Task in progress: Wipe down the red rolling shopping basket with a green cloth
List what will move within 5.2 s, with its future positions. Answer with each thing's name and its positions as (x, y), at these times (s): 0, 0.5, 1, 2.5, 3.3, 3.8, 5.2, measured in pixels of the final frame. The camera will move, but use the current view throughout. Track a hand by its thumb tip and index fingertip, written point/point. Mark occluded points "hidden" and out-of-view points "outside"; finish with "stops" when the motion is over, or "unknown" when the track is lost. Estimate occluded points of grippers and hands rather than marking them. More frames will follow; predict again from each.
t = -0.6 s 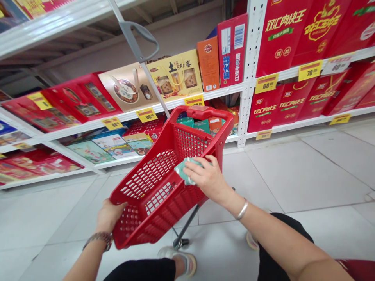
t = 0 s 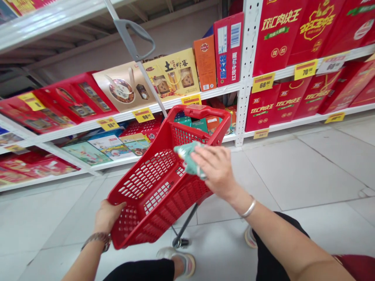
red rolling shopping basket: (165, 179) (164, 177) (166, 180) (166, 174) (163, 178) (144, 175) hidden
green daisy-print cloth: (191, 158) (171, 183) (228, 131) (195, 154) (226, 134) (175, 180) (157, 208)
right hand: (200, 164)/(189, 157) (175, 188)/(169, 187) (234, 135)/(228, 125) (194, 156)/(190, 157) (234, 138)/(223, 129) (183, 184)/(171, 180) (169, 208)/(155, 209)

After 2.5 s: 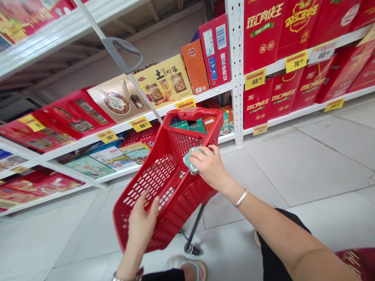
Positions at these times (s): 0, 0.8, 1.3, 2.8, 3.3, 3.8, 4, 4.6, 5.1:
red rolling shopping basket: (167, 181) (164, 186) (142, 187) hidden hidden hidden (145, 191) (126, 219) (126, 209)
green daisy-print cloth: (193, 159) (220, 137) (171, 190) (154, 222) (216, 141) (128, 259) (114, 264) (199, 164) outside
left hand: (154, 197)/(149, 192) (143, 210)/(144, 210) (150, 209)/(156, 196) unknown
right hand: (191, 161)/(188, 162) (229, 140)/(217, 132) (181, 193)/(167, 190) (166, 220)/(151, 223) (227, 145)/(213, 137) (151, 263)/(134, 254) (134, 269)/(123, 265) (216, 168)/(189, 158) outside

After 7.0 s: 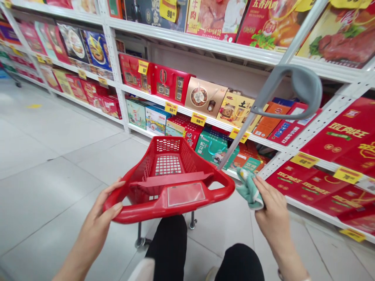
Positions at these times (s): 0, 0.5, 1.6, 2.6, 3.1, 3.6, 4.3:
red rolling shopping basket: (170, 178) (172, 176) (177, 170) (196, 167) (207, 170) (215, 176) (210, 183)
green daisy-print cloth: (249, 188) (186, 212) (215, 204) (183, 212) (204, 213) (210, 201) (246, 193)
left hand: (123, 197)/(122, 184) (119, 197)/(117, 182) (127, 175)/(127, 163) (171, 157)/(154, 143) (180, 151)/(171, 138) (180, 158)/(177, 156) (174, 157)/(171, 156)
right hand: (256, 196)/(247, 178) (199, 219)/(186, 208) (229, 211)/(212, 192) (195, 217)/(183, 204) (212, 219)/(204, 209) (216, 206)/(211, 189) (251, 197)/(245, 187)

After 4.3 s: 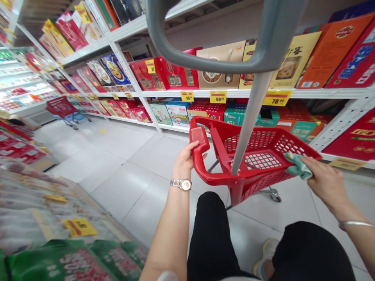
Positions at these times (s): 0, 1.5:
red rolling shopping basket: (246, 160) (233, 155)
green daisy-print cloth: (298, 165) (279, 157)
left hand: (200, 142)/(198, 141) (193, 137)/(191, 131)
right hand: (306, 168)/(294, 158) (290, 162)/(279, 149)

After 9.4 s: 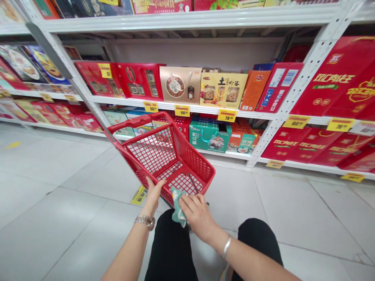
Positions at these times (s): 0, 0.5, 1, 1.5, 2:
red rolling shopping basket: hidden hidden hidden (187, 165) (196, 164)
green daisy-print cloth: (179, 206) (208, 182) (175, 213) (210, 205) (185, 217)
right hand: (185, 207)/(178, 202) (215, 185)/(206, 179) (182, 212)/(172, 203) (219, 208)/(208, 202) (195, 217)/(185, 209)

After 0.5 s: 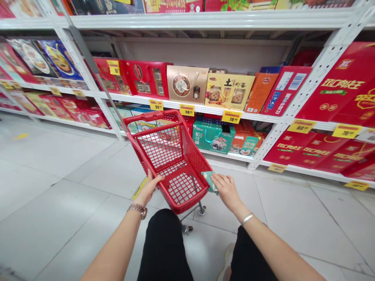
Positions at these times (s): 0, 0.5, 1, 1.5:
red rolling shopping basket: hidden hidden (190, 164) (199, 163)
green daisy-print cloth: (210, 181) (177, 210) (212, 204) (187, 215)
right hand: (217, 185)/(209, 179) (184, 209)/(175, 200) (221, 208)/(210, 201) (197, 215)/(188, 207)

